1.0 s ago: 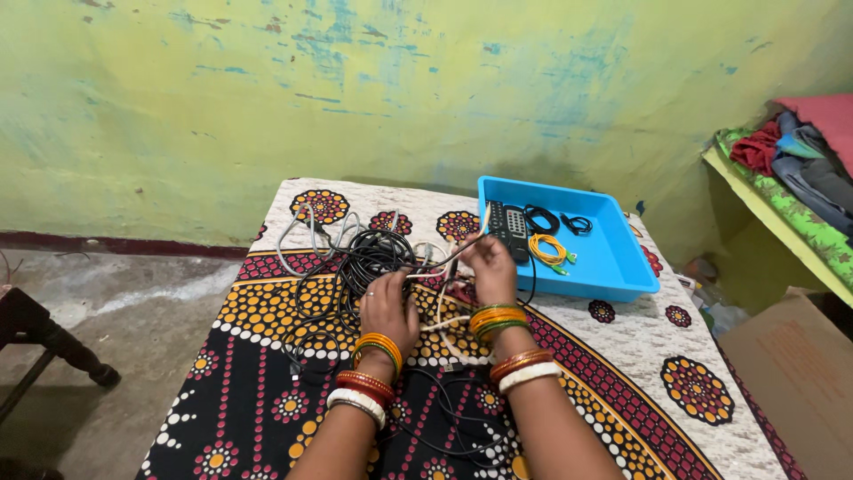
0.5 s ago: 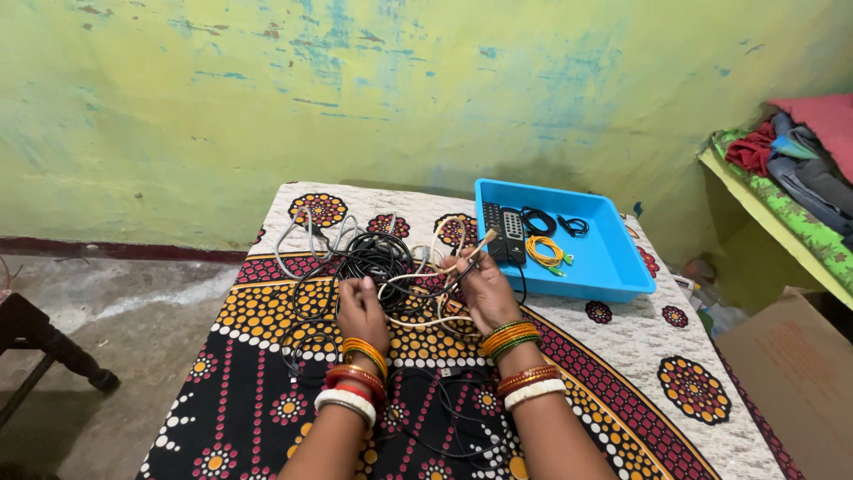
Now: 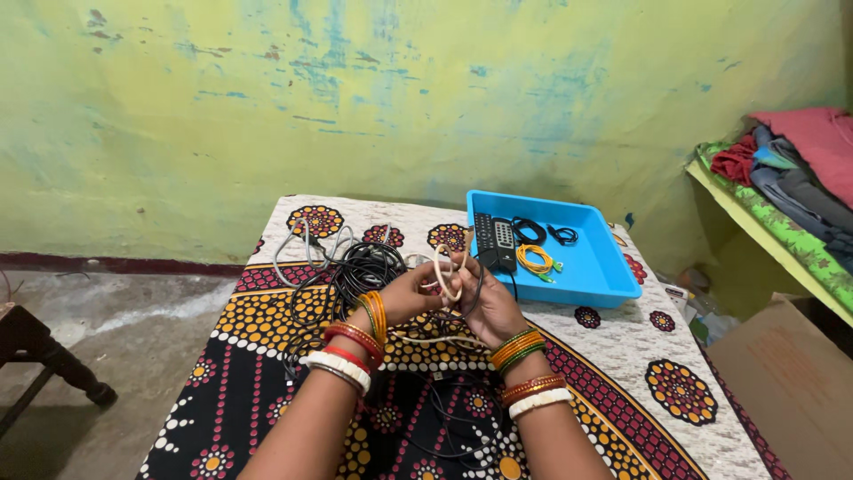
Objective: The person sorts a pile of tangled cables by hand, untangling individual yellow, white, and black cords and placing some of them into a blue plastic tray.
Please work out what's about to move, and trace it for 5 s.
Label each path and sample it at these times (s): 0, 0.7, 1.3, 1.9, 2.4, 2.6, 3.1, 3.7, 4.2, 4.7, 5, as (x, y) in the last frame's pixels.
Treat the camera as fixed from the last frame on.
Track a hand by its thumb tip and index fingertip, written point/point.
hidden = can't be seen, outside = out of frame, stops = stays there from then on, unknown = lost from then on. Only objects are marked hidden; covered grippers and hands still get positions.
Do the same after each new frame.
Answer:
white cable: (445, 283) (417, 287) (413, 262) (407, 256) (455, 237) (463, 236) (477, 281) (463, 289) (463, 283) (483, 266) (493, 253)
left hand: (445, 304)/(453, 268) (403, 238)/(398, 238) (401, 192)/(413, 190) (405, 193)/(418, 177) (429, 235)/(438, 238) (443, 268)/(448, 253) (460, 275)/(467, 275) (450, 273)/(446, 270) (455, 290)/(455, 258) (450, 295)/(436, 290) (413, 248)/(392, 250)
right hand: (466, 272)/(455, 260) (461, 290)/(461, 281) (451, 319)/(445, 300) (414, 320)/(415, 285) (513, 258)/(497, 259) (513, 269)/(496, 268) (464, 293)/(452, 288) (482, 283)/(481, 276) (461, 297)/(461, 274) (541, 259)/(535, 251) (560, 266)/(553, 262)

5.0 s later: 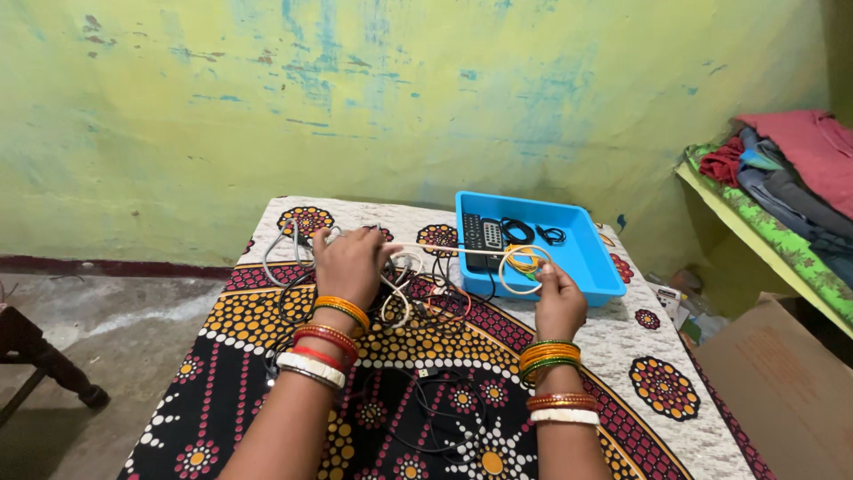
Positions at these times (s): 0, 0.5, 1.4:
white cable: (480, 253) (458, 298) (442, 282)
left hand: (399, 248)/(379, 250) (399, 271)/(395, 259) (445, 280)/(448, 292)
right hand: (547, 265)/(540, 262) (511, 288)/(508, 284) (485, 282)/(476, 275)

